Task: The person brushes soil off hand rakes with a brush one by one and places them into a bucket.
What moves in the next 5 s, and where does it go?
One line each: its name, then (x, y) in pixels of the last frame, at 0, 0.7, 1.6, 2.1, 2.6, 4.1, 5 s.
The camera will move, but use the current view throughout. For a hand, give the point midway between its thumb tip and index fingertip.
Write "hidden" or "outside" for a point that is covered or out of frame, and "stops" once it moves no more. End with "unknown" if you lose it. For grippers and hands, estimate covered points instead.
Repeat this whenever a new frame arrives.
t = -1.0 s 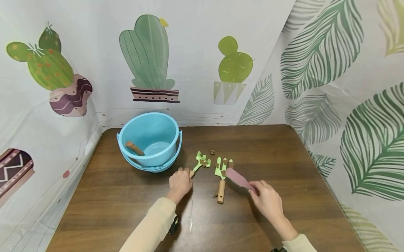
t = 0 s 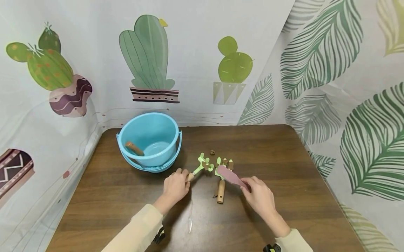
pink brush: (234, 178) (222, 171) (216, 166) (215, 166) (214, 167) (217, 170) (215, 165)
left hand: (188, 181) (190, 183) (195, 183) (196, 183) (195, 182) (191, 177) (195, 180)
right hand: (244, 185) (232, 178) (226, 173) (224, 174) (223, 175) (227, 179) (225, 174)

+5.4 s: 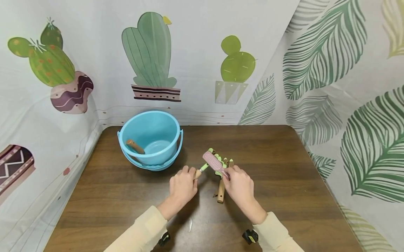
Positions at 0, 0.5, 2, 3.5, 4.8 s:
green hand rake with wooden handle: (203, 167) (200, 165) (203, 167) (199, 163) (195, 163)
left hand: (196, 178) (193, 176) (195, 177) (190, 174) (187, 175)

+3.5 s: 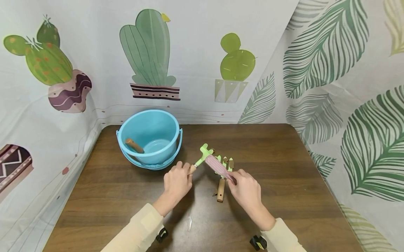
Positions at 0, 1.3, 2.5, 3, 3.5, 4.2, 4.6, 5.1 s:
pink brush: (220, 169) (218, 168) (222, 170) (228, 169) (229, 168) (230, 166) (228, 164) (221, 165)
left hand: (190, 173) (187, 174) (188, 174) (187, 174) (190, 175) (193, 180) (196, 181) (202, 183)
right hand: (231, 178) (228, 176) (232, 177) (237, 177) (238, 176) (239, 173) (238, 172) (232, 172)

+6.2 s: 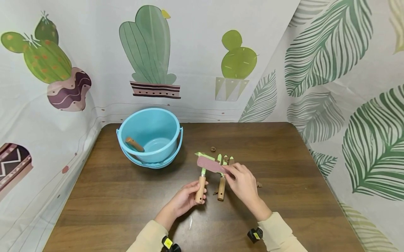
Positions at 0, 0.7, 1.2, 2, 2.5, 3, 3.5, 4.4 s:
pink brush: (216, 167) (222, 168) (225, 170) (227, 166) (227, 164) (224, 163) (220, 167) (223, 169)
right hand: (225, 171) (233, 174) (236, 175) (237, 172) (237, 171) (234, 170) (229, 173) (233, 175)

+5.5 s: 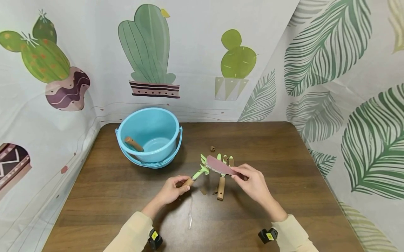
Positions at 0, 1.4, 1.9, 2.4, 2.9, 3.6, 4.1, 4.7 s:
green hand rake with wooden handle: (196, 176) (195, 176) (195, 176) (194, 173) (192, 172) (185, 166) (176, 153) (162, 136)
pink brush: (225, 168) (225, 167) (226, 165) (230, 167) (233, 168) stops
left hand: (191, 184) (190, 185) (190, 185) (188, 183) (186, 180) (175, 172) (164, 158) (150, 140)
right hand: (233, 174) (234, 172) (236, 172) (239, 173) (242, 175) stops

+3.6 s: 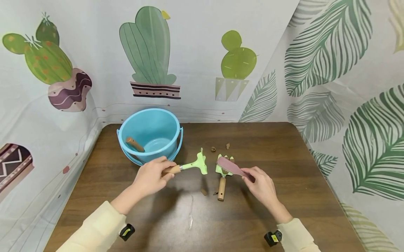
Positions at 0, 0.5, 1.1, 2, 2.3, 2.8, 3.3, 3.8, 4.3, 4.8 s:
green hand rake with wooden handle: (185, 167) (176, 154) (162, 136) (151, 129) (151, 130) (152, 133) (153, 139) (155, 144) (145, 148) (147, 147)
left hand: (176, 172) (164, 158) (150, 140) (139, 131) (144, 130) (146, 132) (146, 139) (148, 145) (143, 140) (145, 135)

